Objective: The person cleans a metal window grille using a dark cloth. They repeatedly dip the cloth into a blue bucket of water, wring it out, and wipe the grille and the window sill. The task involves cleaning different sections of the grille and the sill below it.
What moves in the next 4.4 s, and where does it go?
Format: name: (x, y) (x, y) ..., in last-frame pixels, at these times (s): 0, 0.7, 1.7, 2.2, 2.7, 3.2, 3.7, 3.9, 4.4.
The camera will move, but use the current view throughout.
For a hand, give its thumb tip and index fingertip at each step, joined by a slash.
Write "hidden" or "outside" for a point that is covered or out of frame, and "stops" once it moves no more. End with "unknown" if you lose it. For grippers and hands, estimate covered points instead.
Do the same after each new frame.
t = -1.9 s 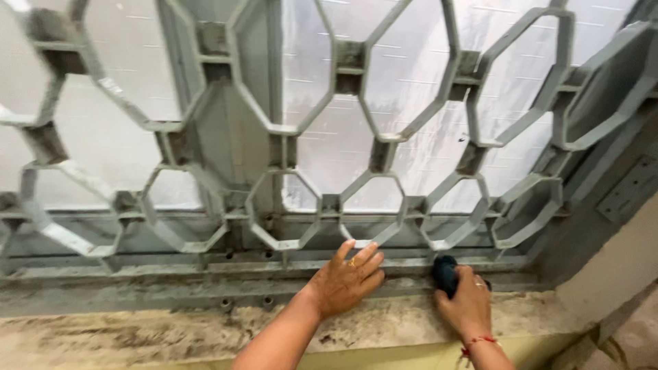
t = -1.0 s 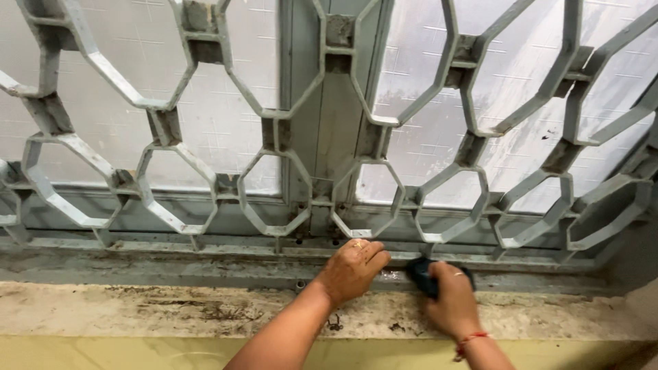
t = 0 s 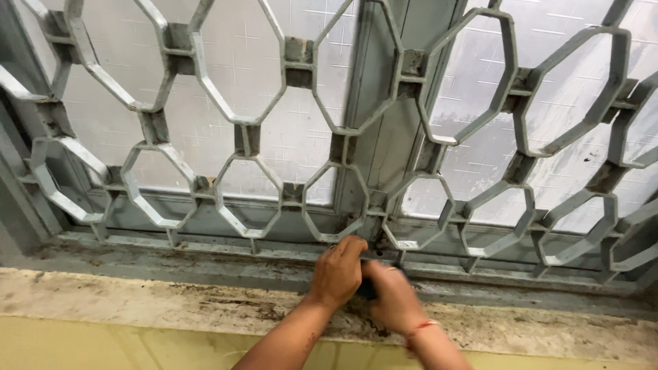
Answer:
dark teal cloth: (372, 281) (476, 304) (546, 304) (617, 301) (604, 325) outside outside outside outside
left hand: (354, 252)/(362, 246) (403, 304)/(405, 294) (472, 304)/(466, 291) (476, 306)/(469, 289) (588, 353)/(542, 295) outside outside outside outside
right hand: (374, 296)/(363, 273) (491, 314)/(494, 279) (566, 309)/(560, 283) (631, 307)/(639, 299) (614, 346)/(602, 322) outside outside outside outside

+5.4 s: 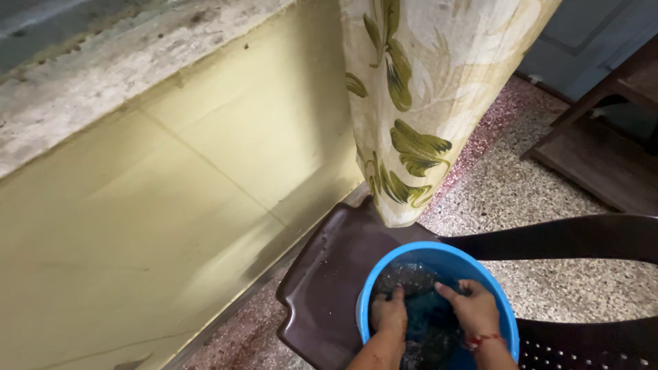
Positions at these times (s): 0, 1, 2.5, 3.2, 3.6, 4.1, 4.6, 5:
dark teal cloth: (429, 321) (414, 313) (457, 316) (418, 320) (418, 328) (429, 330) (495, 347) (528, 353)
left hand: (398, 286)/(389, 296) (379, 285)/(380, 289) (442, 313)/(441, 301) (399, 295)/(389, 284) (403, 287)/(397, 279) (411, 288)/(412, 292) (407, 284)/(436, 301) (388, 286)/(429, 309)
right hand: (439, 286)/(453, 286) (401, 295)/(422, 284) (472, 322)/(481, 317) (403, 329)/(411, 316) (410, 331)/(412, 318) (434, 319)/(432, 306) (549, 352)/(537, 325) (626, 360)/(606, 324)

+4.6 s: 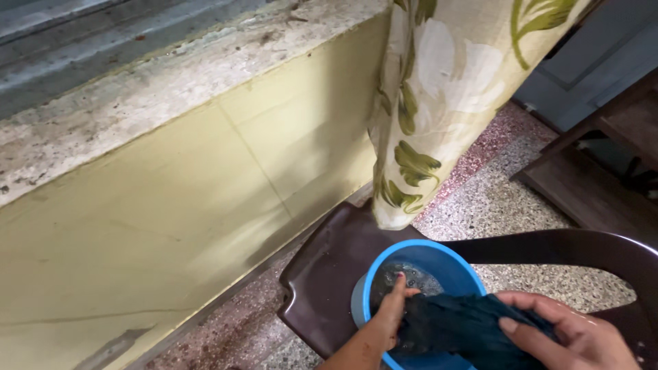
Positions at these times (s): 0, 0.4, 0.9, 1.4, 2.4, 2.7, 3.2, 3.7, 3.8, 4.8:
dark teal cloth: (468, 329) (493, 335) (438, 293) (441, 299) (553, 327) (591, 343) (567, 324) (624, 351) (634, 351) outside
left hand: (399, 276)/(422, 293) (381, 278)/(415, 301) (400, 267)/(431, 292) (414, 308)/(408, 307) (420, 318)/(416, 301) (393, 305)/(393, 305) (428, 314)/(423, 288) (414, 313)/(411, 282) (429, 314)/(425, 284) (414, 313)/(413, 286)
right hand: (508, 327)/(501, 309) (562, 332)/(551, 307) (458, 306)/(456, 286) (473, 309)/(468, 289) (622, 321)/(604, 283) outside/(657, 289) (632, 315)/(611, 283) outside outside outside

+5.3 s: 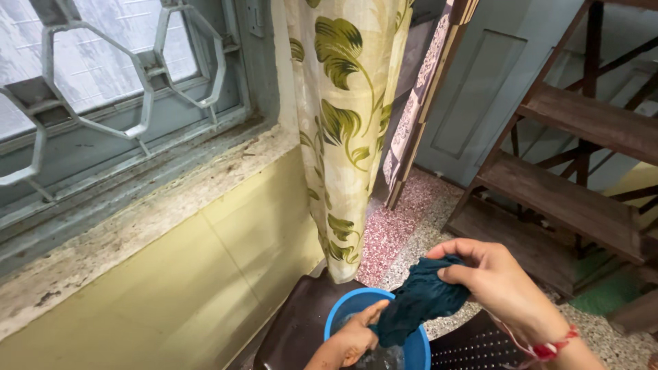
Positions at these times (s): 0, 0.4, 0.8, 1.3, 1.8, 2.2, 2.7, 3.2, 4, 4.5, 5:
dark teal cloth: (423, 297) (385, 302) (372, 332) (380, 360) (373, 340) (376, 338) (353, 338) (367, 342) (371, 337) (375, 323) (375, 334)
left hand: (376, 341)/(388, 304) (364, 300)/(383, 323) (378, 311)/(385, 327) (390, 346)/(389, 346) (375, 354)/(362, 344) (369, 344)/(362, 338) (356, 321)/(357, 339) (378, 343)/(371, 352) (359, 342)/(358, 334) (370, 331)/(360, 320) (383, 349)/(364, 353)
right hand: (439, 270)/(428, 261) (404, 284)/(396, 270) (407, 317)/(403, 311) (371, 317)/(371, 316) (363, 314)/(371, 324) (367, 314)/(371, 328) (390, 334)/(387, 306) (378, 338)/(376, 313) (379, 351)/(380, 349) (380, 336)/(379, 304) (378, 338)/(382, 321)

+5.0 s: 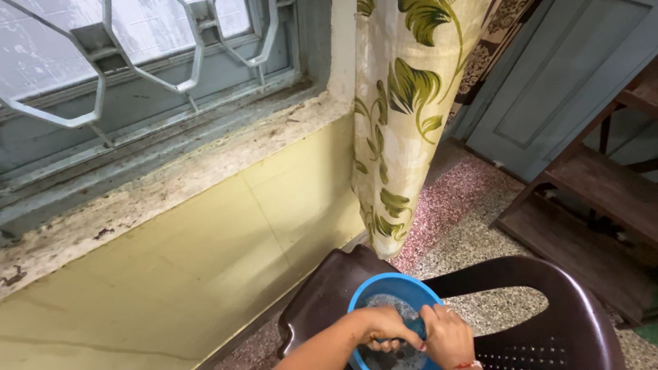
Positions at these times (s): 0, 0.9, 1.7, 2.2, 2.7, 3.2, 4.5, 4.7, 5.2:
dark teal cloth: (415, 328) (412, 321) (419, 322) (362, 217) (144, 169) (50, 161) (153, 34) (173, 27) outside
left hand: (422, 346)/(401, 346) (398, 324)/(397, 314) (406, 332)/(405, 306) (330, 240)/(352, 204) (94, 167)/(101, 143) outside/(31, 136) (18, 8)/outside outside outside
right hand: (417, 332)/(424, 316) (424, 330)/(423, 328) (415, 342)/(416, 327) (351, 258)/(349, 242) (195, 183)/(198, 162) (101, 105)/(111, 114) (236, 29)/(239, 16) outside (221, 22)/outside

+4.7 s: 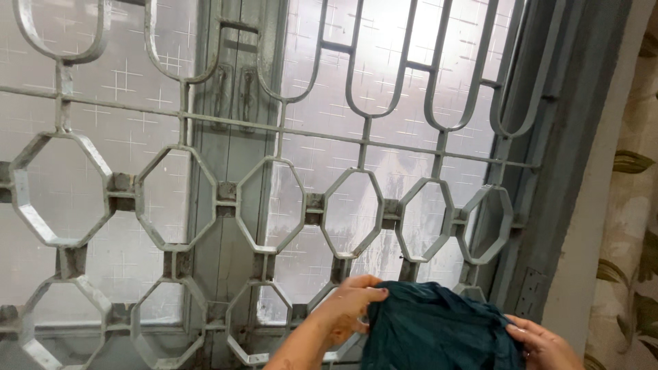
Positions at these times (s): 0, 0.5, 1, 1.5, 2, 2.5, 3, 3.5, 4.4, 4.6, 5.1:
dark teal cloth: (437, 329) (440, 307) (482, 290) (453, 284) (452, 295) (486, 284) (527, 219) (488, 262) (472, 276) (483, 278) (481, 258)
left hand: (387, 293)/(391, 291) (448, 255)/(452, 257) (460, 232)/(465, 235) (443, 217)/(453, 223) (457, 283)/(446, 270) (495, 269)/(476, 284) (447, 280)/(458, 223) (447, 272)/(447, 210) (432, 256)/(444, 212) stops
right hand: (514, 322)/(500, 317) (456, 329)/(465, 302) (473, 306)/(479, 304) (470, 302)/(467, 300) (474, 298)/(468, 289) (486, 298)/(500, 277) (499, 233)/(490, 222) (480, 262)/(475, 247) (488, 282)/(479, 256) (509, 275)/(490, 253) (486, 272)/(473, 253)

